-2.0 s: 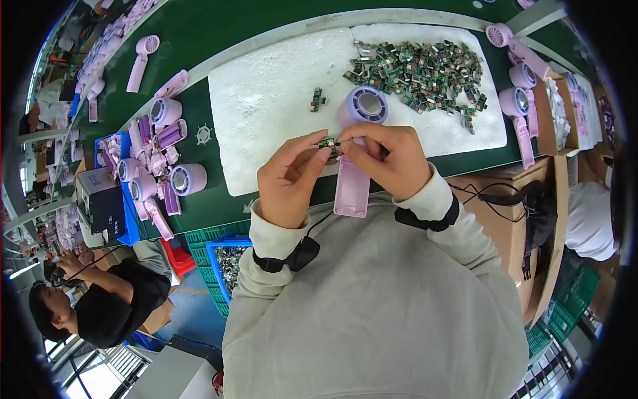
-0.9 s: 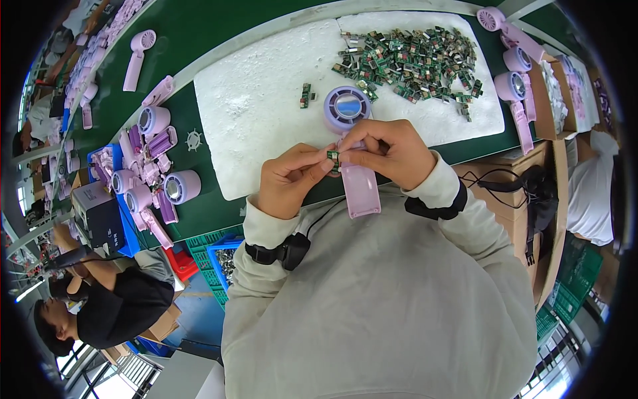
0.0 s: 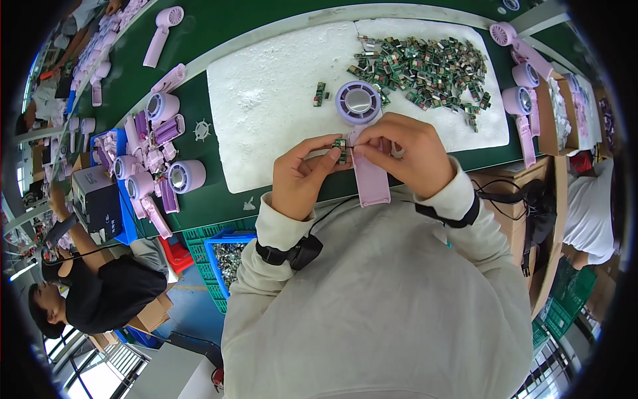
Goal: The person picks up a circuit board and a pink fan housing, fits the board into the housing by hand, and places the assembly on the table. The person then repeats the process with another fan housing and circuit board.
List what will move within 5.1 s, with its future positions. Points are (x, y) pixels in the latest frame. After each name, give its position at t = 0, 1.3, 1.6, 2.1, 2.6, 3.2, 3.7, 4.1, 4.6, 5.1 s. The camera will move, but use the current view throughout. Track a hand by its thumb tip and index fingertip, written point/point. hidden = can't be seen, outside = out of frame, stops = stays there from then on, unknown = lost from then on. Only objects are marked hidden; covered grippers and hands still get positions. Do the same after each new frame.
pink fan housing: (365, 145) (365, 140) (363, 143) (364, 138) outside outside stops
pink fan housing: hidden hidden hidden hidden outside outside outside outside (327, 140) (287, 155)
small green circuit board: (340, 150) (346, 148) (345, 150) (348, 146) outside outside outside hidden hidden hidden
small green circuit board: (320, 94) (320, 94) (320, 94) (320, 94) (318, 110) (317, 126) (311, 134) (306, 140) (300, 149) (324, 194)
left hand: (336, 154)/(340, 137) (335, 161)/(341, 142) (337, 164)/(341, 143) (343, 166)/(346, 143) (327, 116)/(330, 97) (320, 148)/(322, 129) (313, 150)/(314, 134) (315, 143)/(310, 124) (290, 158)/(288, 139) (328, 197)/(329, 187)
right hand: (363, 162)/(360, 151) (363, 148)/(362, 140) (355, 158)/(355, 151) (372, 129)/(368, 108) outside outside outside outside (368, 176)/(374, 169) (343, 148)/(327, 140)

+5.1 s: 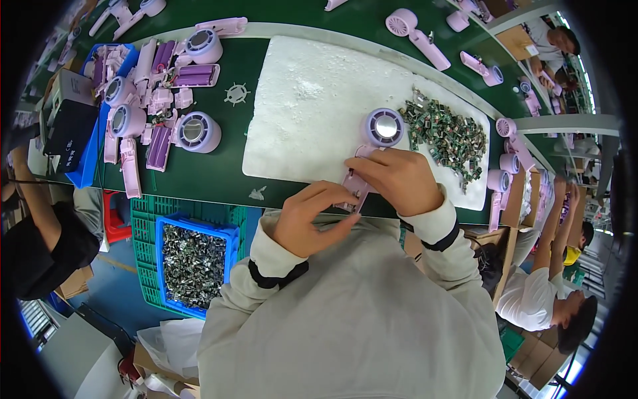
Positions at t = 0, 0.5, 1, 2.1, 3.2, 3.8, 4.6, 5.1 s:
pink fan housing: (369, 160) (371, 161) (379, 169) (395, 160) (403, 154) (410, 155) outside outside
pink fan housing: hidden hidden hidden hidden hidden hidden (449, 23) (426, 33)
small green circuit board: (346, 206) (332, 170) (343, 171) (352, 163) (349, 159) (350, 165) (371, 25) outside
left hand: (345, 211)/(356, 202) (329, 179)/(329, 159) (333, 179)/(340, 158) (342, 177)/(347, 152) (341, 171)/(345, 148) (339, 177)/(350, 157) (405, 153)/(414, 141) (329, 160)/(345, 141)
right hand: (367, 172)/(358, 160) (358, 172)/(348, 158) (356, 180)/(355, 170) (362, 175)/(362, 161) (365, 166)/(365, 155) (358, 174)/(362, 168) (403, 1)/(410, 1) (420, 38)/(412, 42)

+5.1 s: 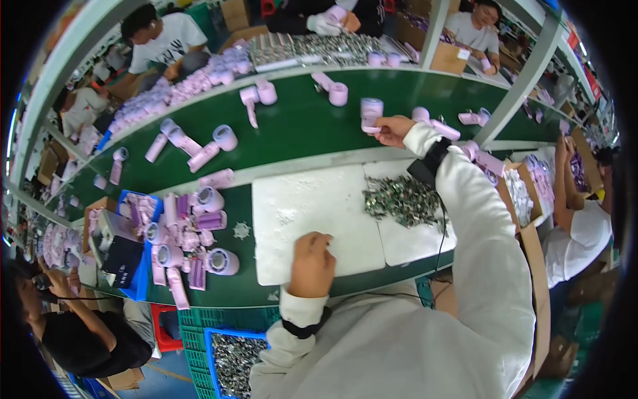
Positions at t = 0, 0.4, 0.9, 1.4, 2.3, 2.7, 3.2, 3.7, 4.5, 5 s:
pink fan housing: (372, 116) (357, 234) (350, 233) (336, 239) (343, 248) (347, 255) (349, 258) (346, 257) (344, 250) (345, 252)
small green circuit board: hidden (314, 251) hidden hidden (325, 254) (324, 264) (327, 267) (327, 266) (329, 258) (338, 260)
left hand: (323, 255)/(329, 238) (318, 252)/(316, 240) (318, 263)/(319, 248) (349, 282)/(352, 269) (321, 263)/(321, 248) (319, 271)/(322, 257) (321, 274)/(325, 261) (323, 272)/(327, 261) (326, 265)/(326, 251) (330, 270)/(332, 257)
right hand: (371, 122)/(368, 127) (361, 267)/(359, 266) (353, 248)/(347, 235) (336, 252)/(334, 246) (338, 256)/(335, 250) (336, 265)/(335, 258) (338, 272)/(338, 264) (339, 270)/(338, 261) (344, 267)/(341, 258) (349, 262)/(347, 256)

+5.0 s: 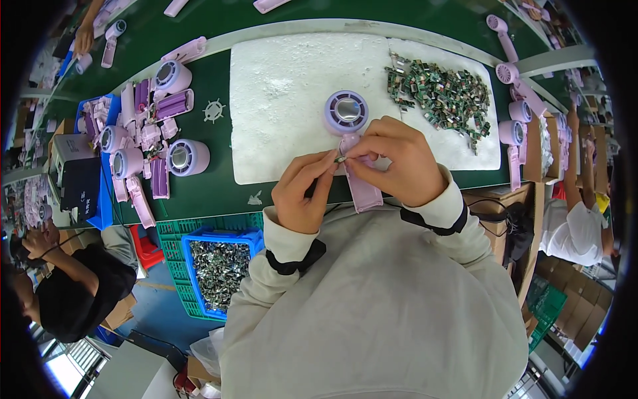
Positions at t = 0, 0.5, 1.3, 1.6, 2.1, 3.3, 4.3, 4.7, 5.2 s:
pink fan housing: (354, 150) (349, 148) outside (483, 14) (503, 27) stops
pink fan housing: hidden hidden outside outside outside (340, 136) (333, 137) (333, 137) (336, 142)
small green circuit board: hidden hidden (397, 104) (390, 105) hidden (306, 145) (283, 148) (300, 145) (310, 149)
left hand: (328, 171)/(332, 153) (325, 175)/(330, 153) (384, 112)/(392, 93) (375, 110)/(380, 100) (374, 107)/(382, 88) (308, 155)/(304, 131) (295, 159)/(289, 138) (300, 157)/(297, 133) (306, 161)/(304, 139)
right hand: (355, 162)/(354, 154) (346, 167)/(348, 158) outside (439, 8)/(442, 8) outside (349, 154)/(336, 130) (326, 149)/(321, 140) (328, 150)/(319, 140) (327, 155)/(322, 143)

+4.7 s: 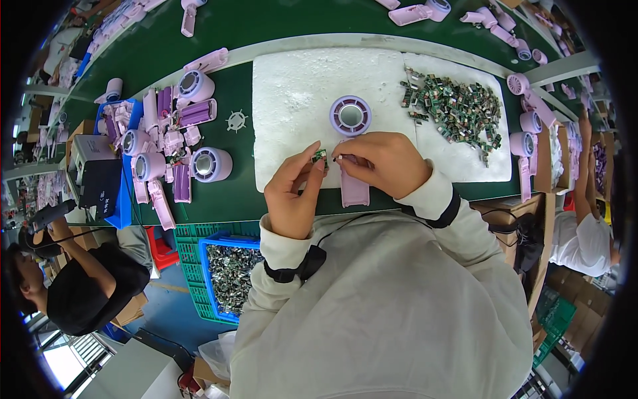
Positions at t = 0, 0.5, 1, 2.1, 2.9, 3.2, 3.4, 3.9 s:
pink fan housing: (352, 150) (356, 154) (367, 171) (360, 157) (361, 157) (362, 155) (363, 155) (361, 161)
small green circuit board: (320, 157) (330, 161) (342, 180) (342, 167) (343, 164) (342, 162) (345, 162) (348, 166)
left hand: (320, 168)/(318, 145) (326, 172)/(325, 151) (333, 187)/(339, 168) (337, 176)/(338, 157) (338, 173)/(340, 153) (338, 172)/(340, 152) (340, 173)/(341, 152) (341, 178)/(344, 157)
right hand: (347, 162)/(339, 152) (346, 166)/(342, 155) (356, 181)/(352, 171) (360, 174)/(357, 163) (365, 171)/(361, 159) (362, 179)/(359, 170) (364, 168)/(361, 157) (367, 170)/(361, 162)

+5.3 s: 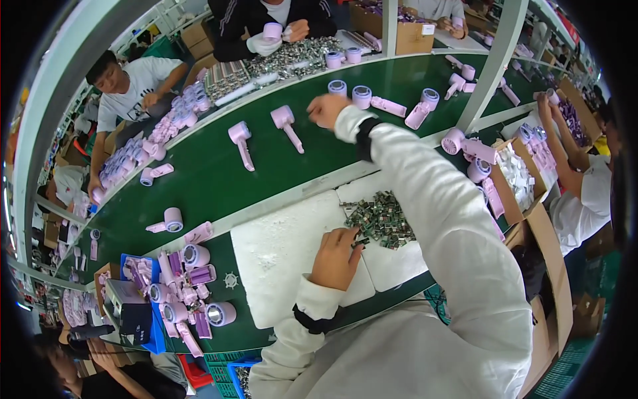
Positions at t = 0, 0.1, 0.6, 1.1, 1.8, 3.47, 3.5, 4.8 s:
pink fan housing: (377, 101) (377, 101) (381, 107) (319, 260) (333, 254) (313, 276) (314, 275) (323, 292)
pink fan housing: (422, 108) (422, 108) (422, 108) (422, 108) (451, 96) (300, 267) stops
small green circuit board: (359, 242) (361, 242) (352, 263) (281, 284) (273, 288) (296, 318) (300, 317) (296, 303)
left hand: (361, 248)/(358, 232) (361, 249)/(358, 234) (351, 271)/(352, 258) (286, 282)/(278, 274) (282, 288)/(272, 281) (302, 319)/(294, 312) (302, 319)/(295, 312) (299, 310)/(290, 296)
right hand: (313, 119)/(312, 110) (356, 101)/(360, 91) (376, 117)/(383, 117) (337, 284)/(318, 259) (436, 112)/(438, 108) (316, 293)/(301, 283) (315, 291)/(301, 281) (316, 302)/(310, 294)

